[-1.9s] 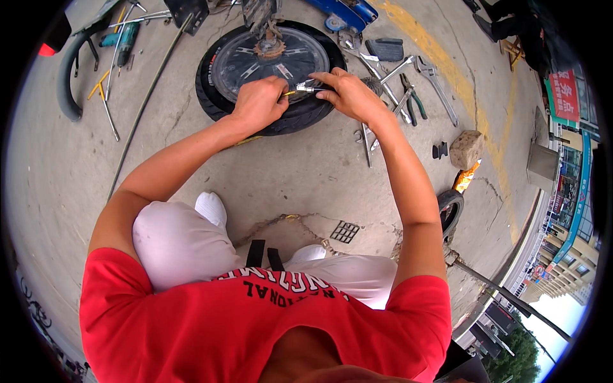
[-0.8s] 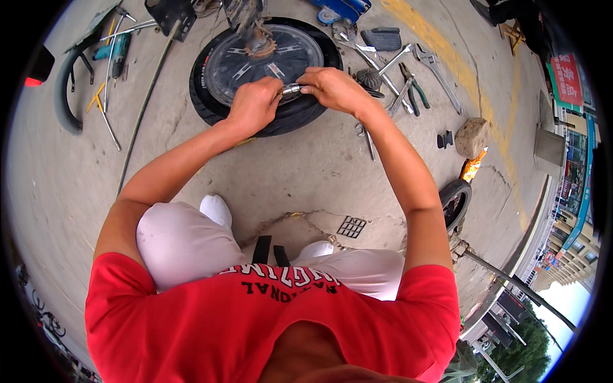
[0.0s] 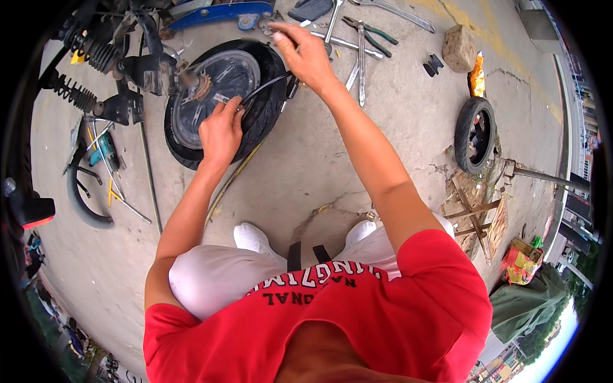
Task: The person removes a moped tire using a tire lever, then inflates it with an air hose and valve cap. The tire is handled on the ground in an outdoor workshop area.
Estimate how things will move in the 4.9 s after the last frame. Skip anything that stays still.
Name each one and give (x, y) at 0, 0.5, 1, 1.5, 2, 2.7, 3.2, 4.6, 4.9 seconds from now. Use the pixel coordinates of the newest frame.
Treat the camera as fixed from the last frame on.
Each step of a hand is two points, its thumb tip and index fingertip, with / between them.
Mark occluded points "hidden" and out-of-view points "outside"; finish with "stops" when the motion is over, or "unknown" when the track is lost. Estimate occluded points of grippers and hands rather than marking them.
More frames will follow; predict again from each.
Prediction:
moped wheel with black tire: (222, 96) (222, 94) (214, 102) (213, 105) (216, 103) (214, 103) (224, 100) stops
tire inflator gun with gauge and air hose: (292, 84) (296, 76) (318, 88) (309, 92) (314, 87) (315, 90) (314, 87) (316, 95) (316, 96)
left hand: (239, 110)/(239, 98) (241, 108)/(240, 97) (246, 110)/(245, 98) (247, 110)/(244, 100) (245, 111)/(239, 98) (263, 143)/(235, 136) (167, 149)/(178, 150) (175, 122)/(187, 120) (179, 123)/(189, 121)
right hand: (281, 35)/(275, 26) (296, 70)/(287, 82) (338, 90)/(314, 84) (326, 92)/(307, 88) (322, 93)/(308, 90) (318, 96)/(305, 89) (315, 94)/(304, 89) (315, 104)/(306, 100) (314, 105)/(305, 98)

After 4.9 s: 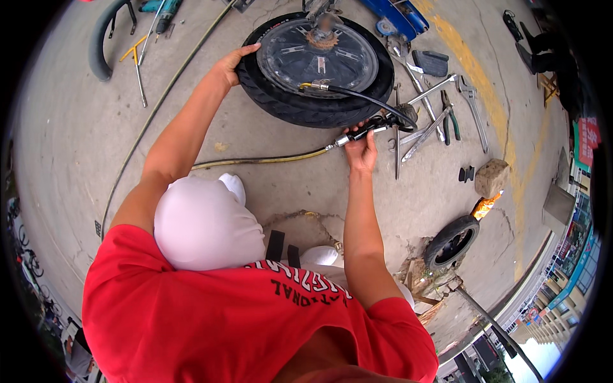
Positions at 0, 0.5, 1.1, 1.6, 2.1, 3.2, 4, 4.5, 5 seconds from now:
moped wheel with black tire: (316, 66) (320, 64) (335, 63) (323, 61) (318, 60) (328, 64) (324, 63) (315, 65) (317, 61)
tire inflator gun with gauge and air hose: (376, 124) (374, 121) (366, 123) (358, 136) (353, 134) (365, 143) stops
small metal valve core tool: hidden hidden hidden hidden hidden (421, 97) (424, 76) (361, 78) (318, 87)
left hand: (260, 44)/(266, 51) (336, 133)/(344, 98) (314, 114)/(316, 96) (294, 87)/(296, 80) (295, 88)/(297, 83) (291, 84)/(296, 79) (291, 87)/(294, 83) (298, 88)/(305, 81) (304, 88)/(307, 82)
right hand: (372, 131)/(367, 119) (370, 128)/(364, 118) (367, 129)/(353, 125) (363, 96)/(370, 91) (320, 88)/(324, 92) (424, 97)/(415, 98) (426, 78)/(431, 76) (363, 85)/(358, 76) (324, 91)/(328, 87)

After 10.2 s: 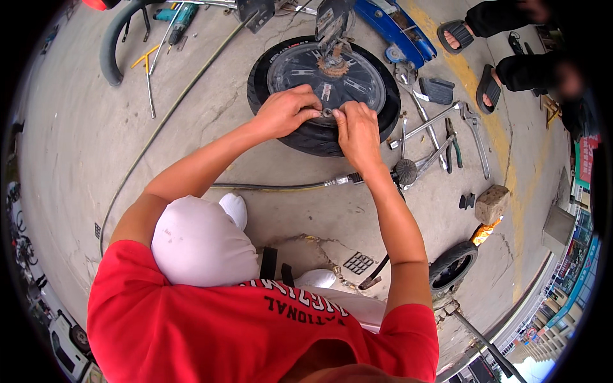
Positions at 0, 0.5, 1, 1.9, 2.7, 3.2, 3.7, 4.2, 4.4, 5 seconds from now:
moped wheel with black tire: (325, 89) (323, 89) (328, 89) (340, 99) (340, 99) (340, 99) (340, 99) (340, 99) (340, 99) (327, 87)
tire inflator gun with gauge and air hose: (358, 177) (358, 177) (358, 177) (358, 177) (365, 170) (372, 171) (370, 170) (390, 187) (387, 185) (390, 164)
small metal valve core tool: (328, 112) (329, 114) (349, 105) (420, 129) hidden hidden hidden hidden hidden hidden
left hand: (317, 114)/(316, 109) (317, 115)/(316, 109) (319, 114)/(320, 109) (318, 88)/(327, 96) (370, 78)/(372, 72) (362, 64)/(361, 61) (414, 137)/(408, 136) (415, 113)/(403, 125) (314, 112)/(313, 111) (303, 107)/(306, 100)
right hand: (333, 115)/(342, 114) (337, 117)/(342, 115) (354, 104)/(356, 100) (423, 118)/(419, 118) (400, 184)/(398, 187) (434, 223)/(418, 221) (431, 221)/(421, 213) (483, 217)/(482, 195) (438, 186)/(434, 164) (339, 123)/(341, 106)

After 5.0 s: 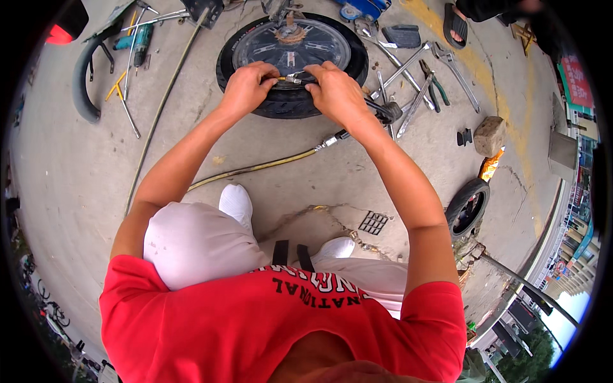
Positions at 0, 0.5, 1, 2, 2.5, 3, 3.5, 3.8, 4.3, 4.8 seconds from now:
tire inflator gun with gauge and air hose: (375, 115) (376, 115) (370, 118) (355, 122) stops
left hand: (274, 81)/(275, 73) (275, 82)/(277, 77) (291, 86)/(289, 76) stops
right hand: (311, 85)/(309, 68) (306, 82)/(309, 80) (300, 84)/(304, 80) (350, 117)/(345, 121) (348, 112)/(340, 119) (348, 112)/(340, 119) (357, 118)/(342, 116) (355, 125)/(343, 114) stops

